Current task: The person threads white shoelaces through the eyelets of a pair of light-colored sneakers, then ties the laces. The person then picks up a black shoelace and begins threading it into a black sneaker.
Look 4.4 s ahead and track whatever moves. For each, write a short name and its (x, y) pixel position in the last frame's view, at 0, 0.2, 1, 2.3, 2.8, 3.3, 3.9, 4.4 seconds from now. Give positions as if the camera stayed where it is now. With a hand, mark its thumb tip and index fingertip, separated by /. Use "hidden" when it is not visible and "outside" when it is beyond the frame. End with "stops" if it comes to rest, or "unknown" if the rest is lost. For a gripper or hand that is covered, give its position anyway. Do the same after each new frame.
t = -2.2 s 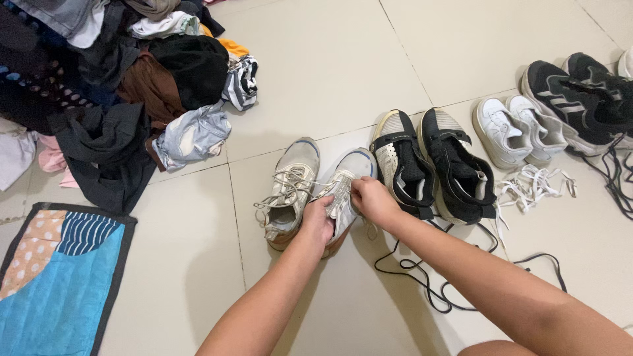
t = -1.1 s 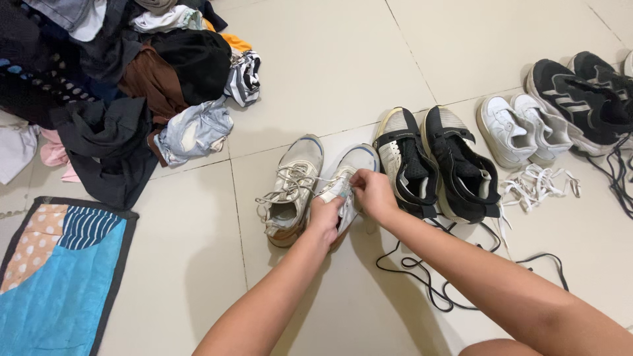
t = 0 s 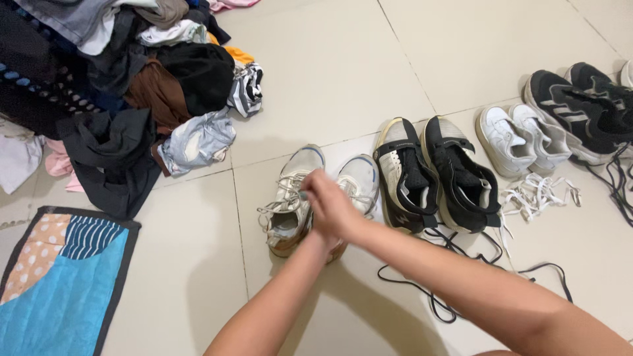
light sneaker with tan heel: (354, 198) (351, 201) (337, 211) (336, 213) (338, 214) (337, 218) (336, 213) (338, 211)
off-white shoelace: (344, 190) (345, 192) (306, 207) (313, 205) (285, 194) (261, 207) (321, 197) (331, 198)
left hand: (347, 196)/(348, 192) (326, 194)/(325, 189) (243, 236)/(242, 240) (285, 190)/(286, 188) (178, 176)/(190, 177) (93, 213)/(89, 211) (314, 192)/(316, 186) (323, 197)/(323, 193)
right hand: (309, 194)/(308, 187) (305, 192)/(302, 186) (354, 199)/(351, 178) (346, 235)/(342, 191) (346, 228)/(348, 193) (347, 232)/(352, 198) (348, 231)/(356, 201) (338, 212)/(346, 201)

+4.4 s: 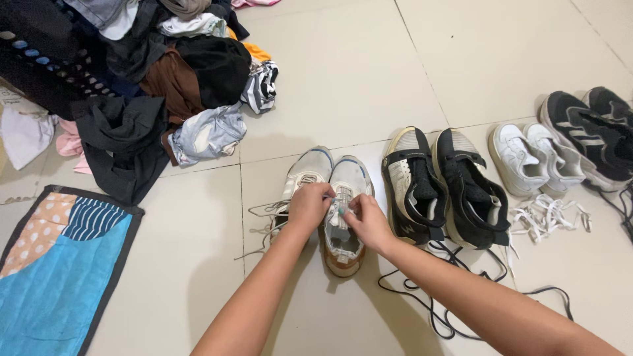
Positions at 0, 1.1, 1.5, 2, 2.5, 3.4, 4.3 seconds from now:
off-white shoelace: (338, 201) (341, 197) (345, 197) (349, 197) (354, 193) (357, 192) (366, 191)
left hand: (331, 200)/(331, 195) (326, 194)/(329, 195) (336, 197)/(338, 196) (341, 199)/(332, 197) (348, 195)/(344, 196) (348, 194)/(342, 195) (327, 190)/(325, 189)
right hand: (345, 216)/(354, 205) (350, 206)/(351, 197) (355, 200)/(351, 197) (351, 208)/(354, 199) (356, 202)/(356, 203) (358, 200)/(358, 201) (413, 168)/(412, 163)

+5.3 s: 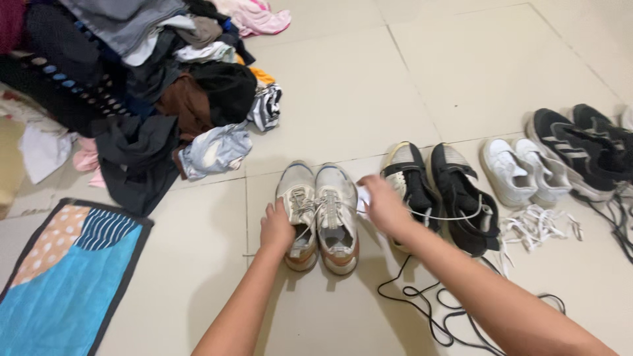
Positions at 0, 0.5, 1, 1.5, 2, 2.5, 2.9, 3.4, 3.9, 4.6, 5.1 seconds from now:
light sneaker with tan heel: (299, 215) (254, 219) (256, 214) stops
off-white shoelace: (341, 205) (341, 205) (322, 213) (324, 205) (323, 205) (338, 181) (359, 180) (337, 209) (326, 215) (324, 206) (324, 203)
left hand: (287, 225)/(279, 196) (234, 229)/(233, 206) (307, 218)/(300, 217) (283, 211)/(290, 216) (307, 219)/(296, 214) (293, 187)/(299, 193) (320, 205)/(303, 197) (292, 220)/(299, 209) (314, 231)/(299, 225) (321, 227)/(306, 204) (321, 228)/(311, 206)
right hand: (364, 201)/(360, 183) (343, 226)/(343, 208) (342, 218)/(350, 217) (377, 194)/(379, 203) (361, 194)/(354, 199) (418, 170)/(423, 182) (458, 147)/(454, 154) (416, 152)/(420, 155) (346, 222)/(342, 219) (340, 216)/(338, 212) (342, 217)/(338, 214)

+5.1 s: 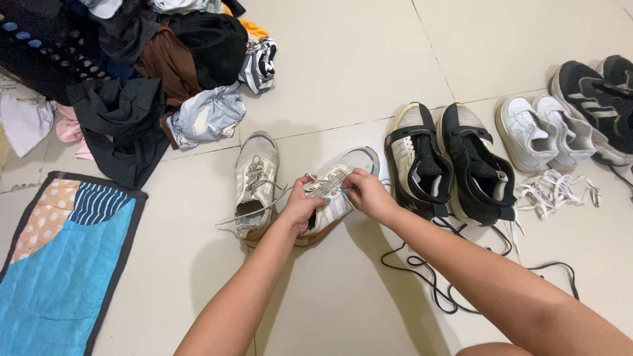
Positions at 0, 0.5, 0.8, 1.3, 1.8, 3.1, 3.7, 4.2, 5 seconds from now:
light sneaker with tan heel: (334, 193) (334, 194) (335, 194) (333, 193) (332, 189) (341, 177) (340, 193) (336, 199) (337, 202)
off-white shoelace: (328, 184) (329, 184) (329, 184) (327, 185) (324, 179) (345, 197) (336, 180) (329, 176) (330, 178)
left hand: (326, 202)/(315, 178) (327, 202)/(317, 177) (329, 203)/(318, 178) (331, 203)/(316, 176) (331, 198)/(313, 175) (342, 183)/(315, 164) (311, 184)/(303, 164) (319, 174)/(317, 178) (317, 180)/(315, 176)
right hand: (349, 191)/(345, 188) (347, 193)/(342, 190) (344, 195)/(338, 191) (338, 200)/(335, 194) (335, 195)/(334, 187) (361, 208)/(358, 208) (349, 214)/(338, 190) (333, 190)/(328, 157) (344, 170)/(332, 150)

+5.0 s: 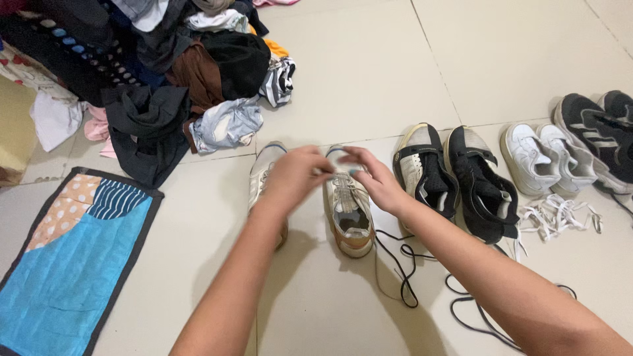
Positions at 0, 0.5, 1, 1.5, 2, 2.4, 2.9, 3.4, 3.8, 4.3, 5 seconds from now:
light sneaker with tan heel: (347, 202) (348, 197) (331, 215) (334, 209) (331, 208) (330, 207) (332, 206) (331, 206) (330, 212) (329, 213) (340, 220)
off-white shoelace: (341, 180) (349, 182) (335, 201) (330, 200) (329, 197) (329, 196) (329, 197) (326, 195) (329, 199) (330, 196) (337, 202)
left hand: (330, 180)/(329, 176) (338, 218)/(328, 200) (303, 205)/(313, 192) (323, 202)/(319, 196) (318, 196)/(319, 193) (320, 196)/(320, 193) (322, 198)/(319, 194) (323, 195)/(319, 186) (316, 201)/(311, 190) (310, 194)/(312, 187) (325, 205)/(324, 200)
right hand: (355, 174)/(345, 156) (373, 165)/(366, 172) (352, 193)/(345, 190) (337, 189)/(332, 186) (335, 190)/(331, 188) (335, 191)/(330, 188) (335, 191)/(330, 185) (331, 191)/(326, 183) (346, 190)/(343, 177) (344, 196)/(345, 177) (324, 230)/(341, 213)

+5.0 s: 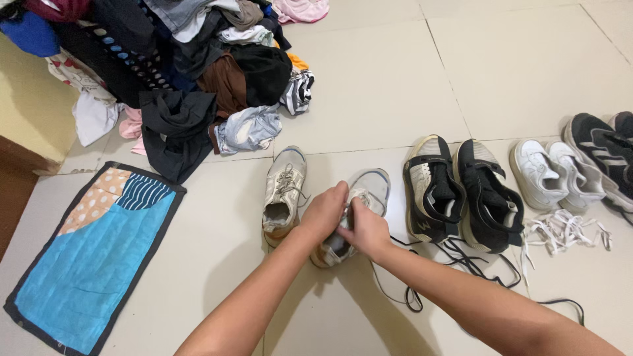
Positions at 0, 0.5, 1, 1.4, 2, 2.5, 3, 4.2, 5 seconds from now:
light sneaker with tan heel: (354, 216) (367, 218) (369, 211) (369, 211) (369, 211) (360, 222) (358, 216) stops
off-white shoelace: (351, 201) (315, 235) (358, 209) (368, 202) (367, 206) (363, 220) (363, 221) (354, 203) (398, 191)
left hand: (340, 203)/(339, 198) (254, 259)/(257, 249) (328, 219)/(324, 221) (349, 210)/(345, 207) (352, 208)/(354, 207) (340, 240)/(364, 195) (341, 207)/(357, 197) (310, 172)/(313, 177) (354, 254)/(340, 241)
right hand: (338, 227)/(354, 212) (355, 218)/(368, 211) (376, 217)/(385, 222) (373, 228)/(377, 228) (378, 202)/(372, 210) (367, 210)/(370, 218) (375, 220)/(382, 226) (406, 175)/(406, 190) (516, 137)/(514, 129)

